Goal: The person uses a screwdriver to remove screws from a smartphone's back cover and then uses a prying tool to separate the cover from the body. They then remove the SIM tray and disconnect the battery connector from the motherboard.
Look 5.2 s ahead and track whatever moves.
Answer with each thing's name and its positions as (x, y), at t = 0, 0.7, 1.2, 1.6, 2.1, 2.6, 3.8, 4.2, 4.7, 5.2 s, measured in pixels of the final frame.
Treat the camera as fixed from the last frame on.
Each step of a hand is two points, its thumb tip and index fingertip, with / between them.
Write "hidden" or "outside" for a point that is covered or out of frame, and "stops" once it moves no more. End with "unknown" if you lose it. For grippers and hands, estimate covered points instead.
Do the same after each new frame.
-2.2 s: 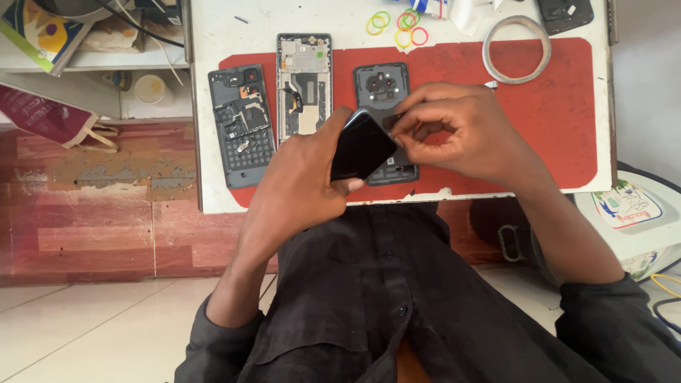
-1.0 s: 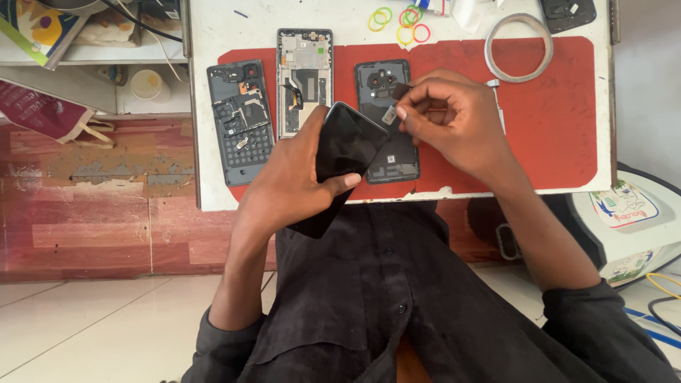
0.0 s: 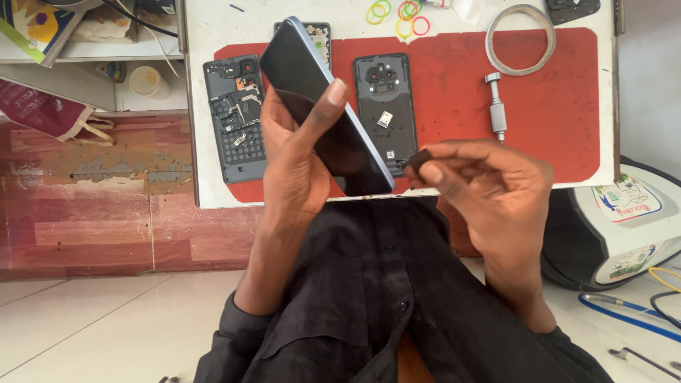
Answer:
light blue smartphone: (323, 106) (314, 111) (305, 117) (308, 134) (310, 130) (315, 133) (337, 153) (351, 156) (350, 150) (369, 145)
thin dark prying blade: (419, 160) (399, 159) (391, 156) hidden hidden hidden hidden (418, 142) (413, 146) (435, 140)
left hand: (335, 96)/(314, 70) (332, 94)/(293, 67) (330, 104)/(290, 92) (341, 125)/(295, 111) (337, 119)/(296, 106) (322, 121)/(282, 106) (359, 143)/(326, 131) (378, 150)/(347, 134) (389, 147)/(342, 128) (404, 159)/(349, 133)
right hand: (429, 166)/(430, 148) (406, 168)/(411, 155) (390, 162)/(400, 164) (392, 170)/(397, 161) (395, 171)/(400, 163) (408, 160)/(420, 147) (400, 164)/(415, 156) (428, 148)/(442, 142) (417, 159)/(438, 158) (424, 168)/(433, 136)

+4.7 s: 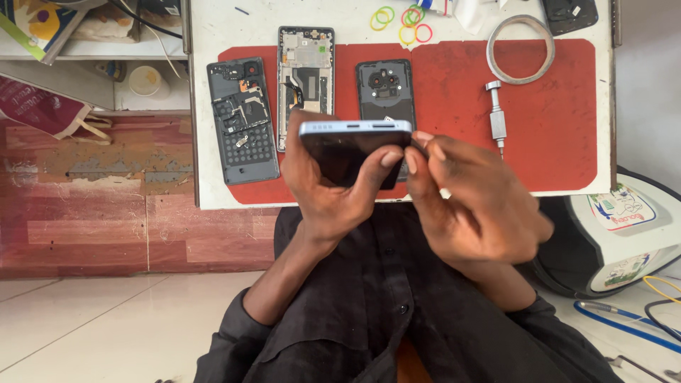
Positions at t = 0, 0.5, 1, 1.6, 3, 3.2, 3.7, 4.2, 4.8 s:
light blue smartphone: (354, 151) (373, 146) (380, 162) (381, 164) (390, 167) (390, 167) (395, 167) (406, 179) (407, 179)
thin dark prying blade: (417, 148) (439, 142) (445, 171) (440, 174) hidden hidden hidden hidden hidden
left hand: (392, 148)/(347, 129) (408, 160)/(354, 133) (415, 188)/(354, 150) (409, 182)/(366, 150) (400, 177)/(373, 155) (399, 177)/(374, 162) (410, 186)/(377, 158) (421, 191)/(390, 172) (421, 192)/(395, 172)
right hand: (421, 161)/(441, 161) (427, 170)/(438, 138) (458, 165)/(477, 153) (461, 171)/(478, 156) (439, 168)/(433, 152) (441, 179)/(442, 170) (496, 185)/(507, 177) (460, 183)/(477, 167) (466, 175)/(481, 162)

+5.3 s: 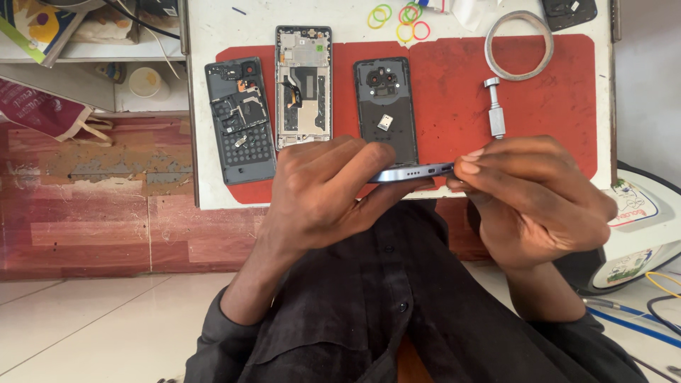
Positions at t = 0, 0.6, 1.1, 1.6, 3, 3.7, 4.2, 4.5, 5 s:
light blue smartphone: (404, 173) (402, 172) (399, 167) (401, 176) (375, 183) (337, 134) (371, 120) (360, 97) (342, 92)
left hand: (415, 185)/(385, 167) (413, 183)/(381, 165) (414, 181)/(383, 158) (408, 187)/(375, 177) (395, 162)/(405, 208) (375, 144)/(386, 185) (404, 157)/(363, 153) (308, 109)/(363, 74) (309, 92)/(370, 73)
right hand: (450, 171)/(470, 163) (459, 165)/(471, 156) (452, 167)/(462, 163) (435, 181)/(437, 183) (457, 228)/(475, 245) (461, 111)/(473, 96) (458, 167)/(446, 157) (433, 151)/(421, 136) (492, 116)/(512, 97)

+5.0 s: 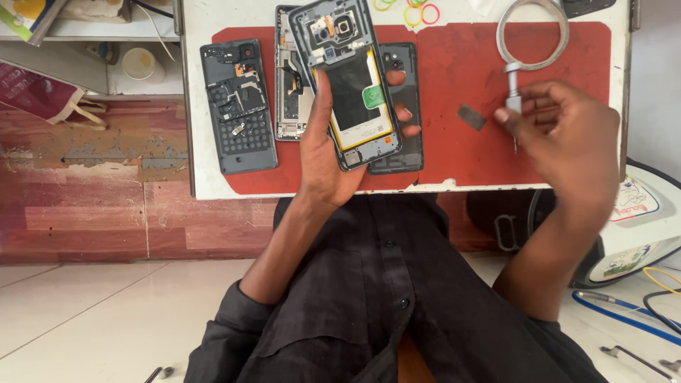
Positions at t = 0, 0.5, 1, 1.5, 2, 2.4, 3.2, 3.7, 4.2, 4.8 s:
light blue smartphone: (347, 83) (341, 86) (333, 91) (328, 91) (323, 92) (329, 93) (331, 101) (324, 101) (315, 103) (320, 95)
silver precision screwdriver: (514, 104) (448, 133) (426, 139) (412, 147) (396, 149) (395, 145) (395, 164) (422, 130) (445, 74) (521, 51)
left hand: (313, 82)/(376, 63) (315, 88)/(379, 83) (312, 92)/(368, 83) (304, 93)/(360, 80) (301, 93)/(354, 79) (306, 93)/(351, 78) (306, 94)/(349, 79) (300, 93)/(358, 82) (284, 102)/(329, 79) (272, 103)/(327, 56)
right hand: (499, 112)/(520, 93) (434, 146)/(495, 94) (414, 152)/(462, 105) (418, 143)/(442, 122) (387, 157)/(412, 134) (406, 151)/(413, 130) (428, 149)/(431, 139) (428, 140)/(481, 76) (448, 84)/(437, 73) (503, 81)/(522, 62)

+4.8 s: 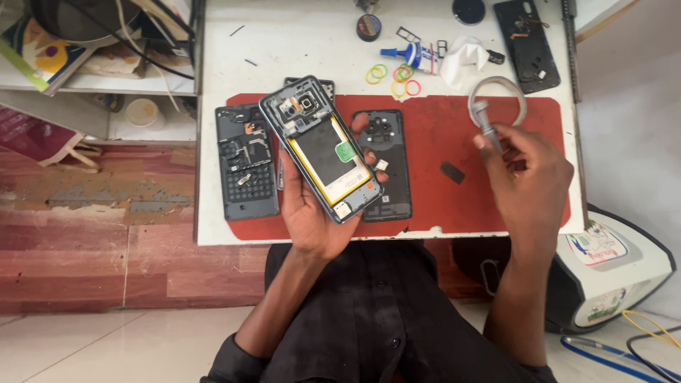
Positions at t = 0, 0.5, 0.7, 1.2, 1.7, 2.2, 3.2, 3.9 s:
light blue smartphone: (322, 149) (337, 138) (340, 138) (331, 144) (320, 144) (316, 147) (314, 178) (331, 158)
thin dark prying blade: (452, 172) (453, 167) (450, 171) (436, 176) (413, 184) (403, 185) hidden hidden
silver precision screwdriver: (488, 130) (484, 150) stops
left hand: (279, 154)/(330, 117) (341, 162)/(338, 137) (336, 133)/(350, 138) (318, 135)/(335, 143) (328, 145)/(328, 145) (330, 150)/(324, 140) (351, 186)/(317, 159) (368, 172)/(328, 147)
right hand: (480, 140)/(494, 125) (450, 172)/(463, 161) (446, 171)/(459, 162) (458, 164)/(460, 166) (419, 187)/(431, 172) (412, 191)/(426, 183) (407, 192)/(414, 202) (413, 201)/(431, 211)

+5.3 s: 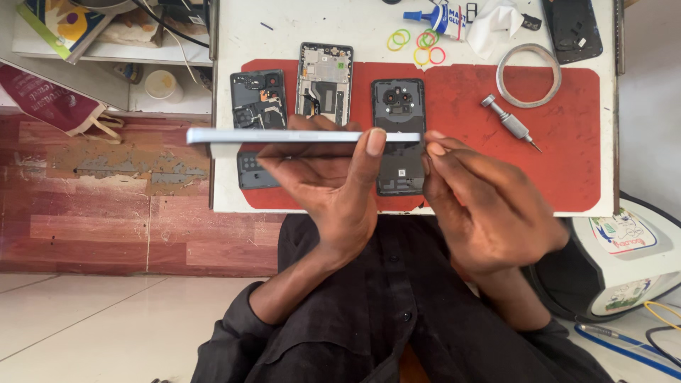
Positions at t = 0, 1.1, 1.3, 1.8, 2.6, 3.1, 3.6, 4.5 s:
light blue smartphone: (305, 140) (310, 121) (312, 121) (314, 140) (296, 146) (295, 132) (299, 133) (291, 145)
left hand: (372, 140)/(292, 124) (337, 126)/(323, 118) (340, 124)/(325, 116) (360, 147)/(316, 133) (360, 143)/(294, 137) (356, 137)/(293, 121) (360, 138)/(288, 117) (316, 155)/(260, 121)
right hand: (432, 158)/(444, 150) (426, 163)/(437, 155) (424, 164)/(438, 153) (419, 174)/(433, 174) (421, 160)/(433, 151) (429, 156)/(442, 141) (423, 158)/(438, 148) (412, 177)/(417, 163)

